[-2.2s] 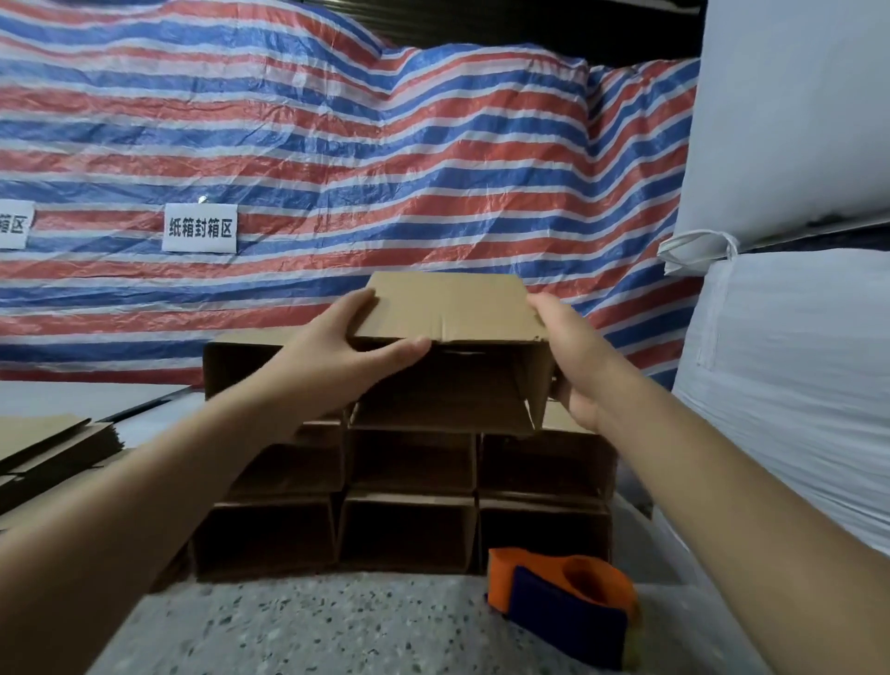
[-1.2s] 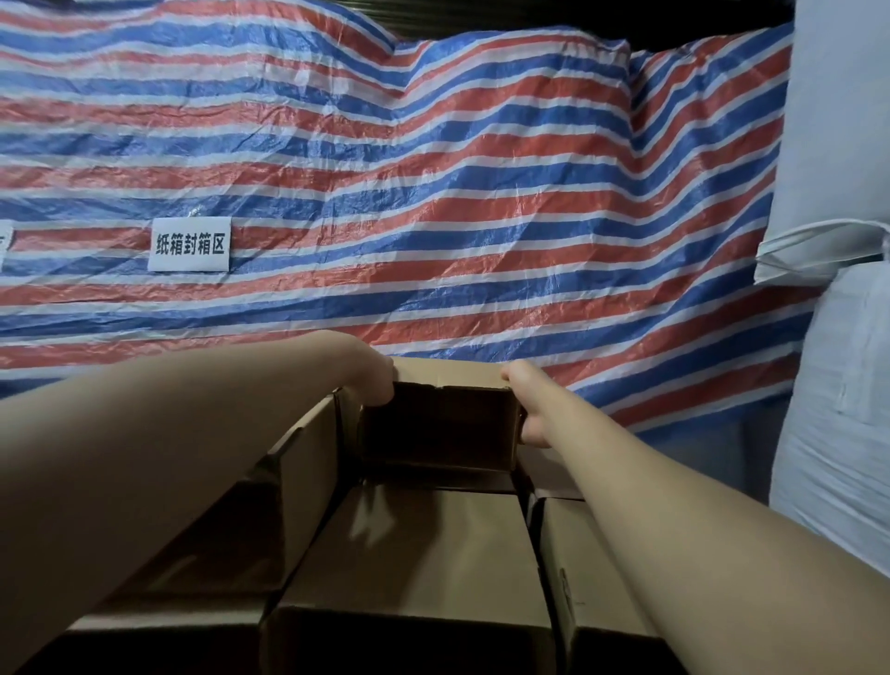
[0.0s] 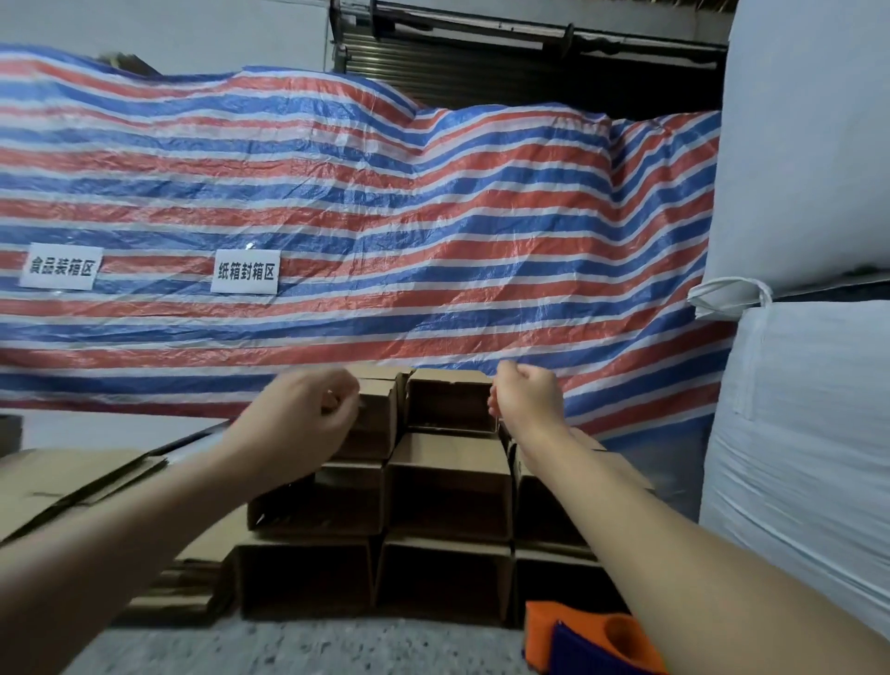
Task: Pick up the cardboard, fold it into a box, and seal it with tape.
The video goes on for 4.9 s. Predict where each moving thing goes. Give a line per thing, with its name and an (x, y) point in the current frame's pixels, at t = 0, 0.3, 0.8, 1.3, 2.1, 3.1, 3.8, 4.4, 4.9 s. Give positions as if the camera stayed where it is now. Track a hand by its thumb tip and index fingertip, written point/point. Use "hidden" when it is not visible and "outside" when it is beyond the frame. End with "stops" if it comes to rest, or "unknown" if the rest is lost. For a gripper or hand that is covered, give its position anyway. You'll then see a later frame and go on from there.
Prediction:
brown cardboard box: (209, 543) (209, 543) (209, 543) (157, 514) (150, 361) (408, 548) (406, 648) (426, 646) (425, 660)
left hand: (359, 392)/(368, 394) (301, 563)/(301, 589) (223, 553)/(202, 496) (234, 572)/(216, 537) (148, 379)/(154, 375) (328, 428)/(312, 414) (329, 512)/(320, 504) (351, 483)/(371, 513) (347, 490)/(382, 523)
right hand: (505, 364)/(492, 392) (470, 501)/(480, 545) (348, 469)/(323, 500) (358, 495)/(337, 520) (380, 451)/(356, 480) (540, 384)/(508, 414) (521, 491)/(499, 507) (515, 486)/(487, 492) (525, 501)/(475, 538)

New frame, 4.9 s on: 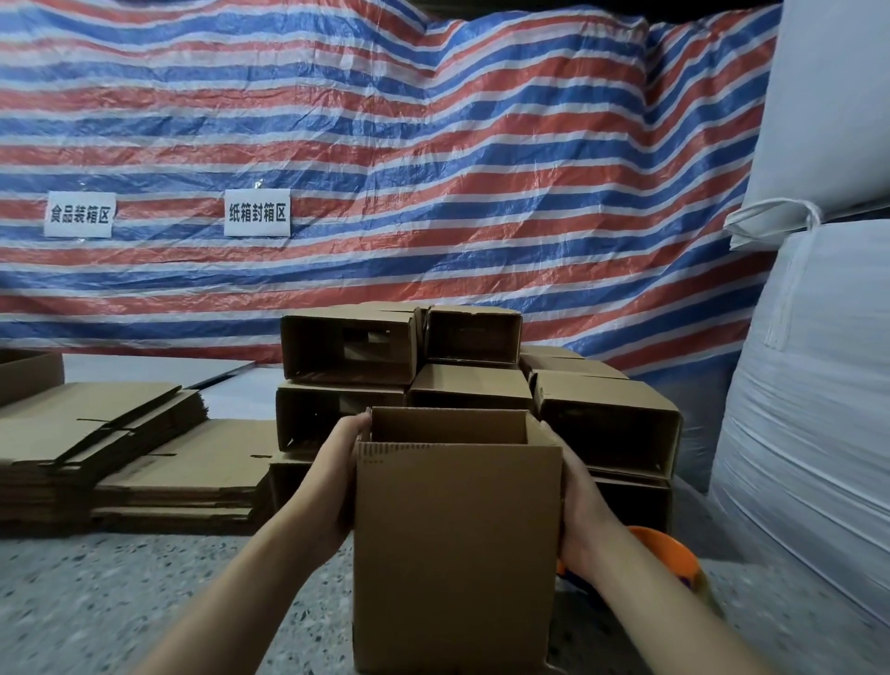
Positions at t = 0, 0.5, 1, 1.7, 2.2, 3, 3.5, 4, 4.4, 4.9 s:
brown cardboard box: (456, 543) (455, 543) (457, 545) (455, 547) (454, 548) (458, 550) (457, 561) stops
orange and blue tape dispenser: (654, 564) (654, 564) (654, 564) (654, 564) (654, 564) (654, 564) (654, 564) (654, 564) (611, 571) (587, 445)
left hand: (369, 409)/(405, 441) (384, 436)/(407, 454) (392, 460)/(381, 431) (347, 425)/(403, 470) (367, 447)/(408, 461) (384, 454)/(380, 405) (388, 455)/(403, 460) (484, 503)/(482, 447) stops
right hand: (548, 419)/(497, 454) (567, 436)/(507, 450) (560, 436)/(507, 452) (532, 458)/(512, 480) (533, 456)/(503, 473) (523, 463)/(512, 422) (528, 462)/(508, 468) (560, 475)/(572, 483) (575, 527)/(615, 567) (644, 366)/(638, 435)

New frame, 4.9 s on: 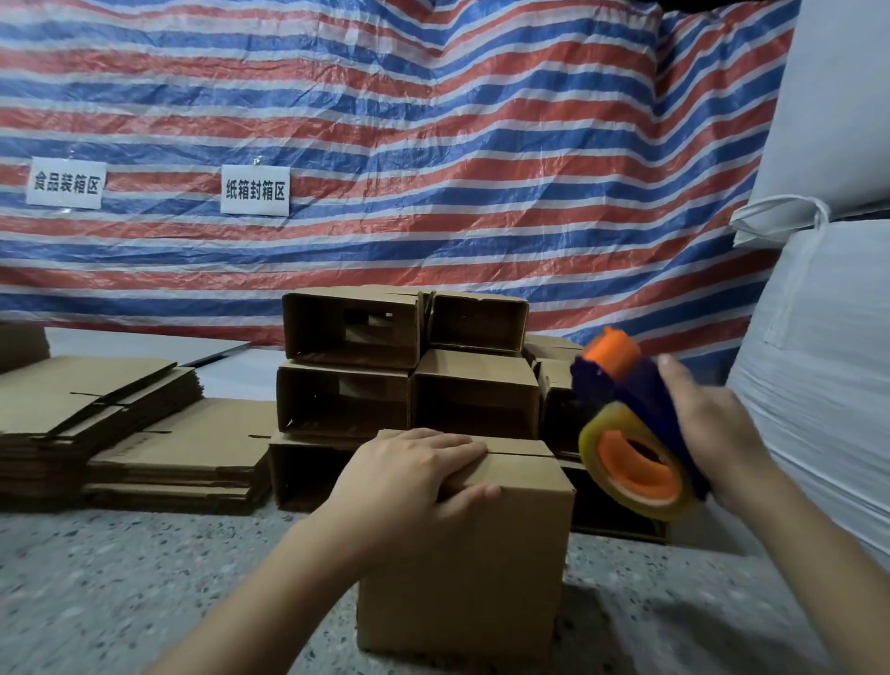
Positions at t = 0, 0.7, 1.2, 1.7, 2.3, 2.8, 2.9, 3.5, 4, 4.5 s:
orange and blue tape dispenser: (637, 429) (514, 385) (516, 387) (528, 398) (507, 411) (509, 413) (509, 413) (517, 410) (606, 447) (631, 441)
left hand: (499, 485)/(492, 433) (399, 337)/(434, 378) (422, 376)/(441, 385) (353, 397)/(363, 401) (359, 450)/(355, 485) (359, 465)/(370, 484) (364, 428)/(373, 419) (414, 446)/(402, 415) (418, 447)/(406, 418) (506, 494)/(466, 433)
right hand: (662, 355)/(649, 426) (483, 312)/(492, 356) (480, 314)/(494, 362) (475, 330)/(502, 368) (438, 352)/(475, 382) (441, 353)/(463, 380) (441, 353)/(466, 382) (453, 353)/(482, 380) (523, 385)/(557, 410) (548, 379)/(585, 405)

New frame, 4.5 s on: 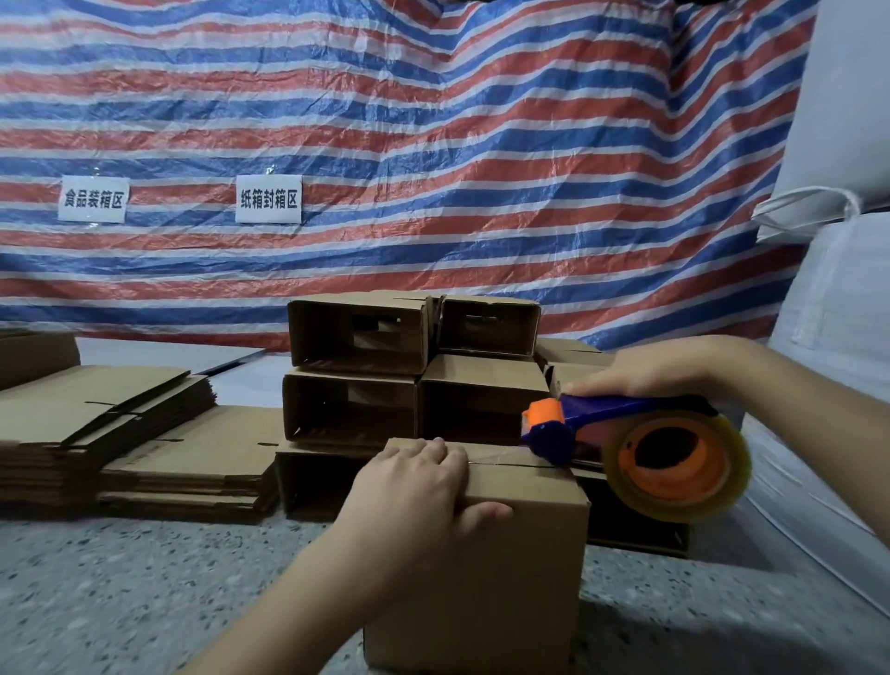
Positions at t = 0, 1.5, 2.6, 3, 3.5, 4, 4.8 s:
brown cardboard box: (476, 557) (477, 554) (473, 556) (487, 558) (467, 552) (451, 579) (522, 453)
orange and blue tape dispenser: (647, 450) (680, 525) (719, 595) stops
left hand: (512, 506)/(472, 440) (592, 511)/(569, 443) (584, 491)/(559, 436) (489, 411)/(470, 367) (389, 454)/(384, 432) (390, 476)/(376, 522) (457, 474)/(437, 383)
right hand: (558, 382)/(598, 409) (612, 487)/(678, 499) (561, 441)/(530, 457) (621, 428)/(579, 426) (558, 460)/(532, 510) (518, 473)/(542, 502) (628, 393)/(592, 390)

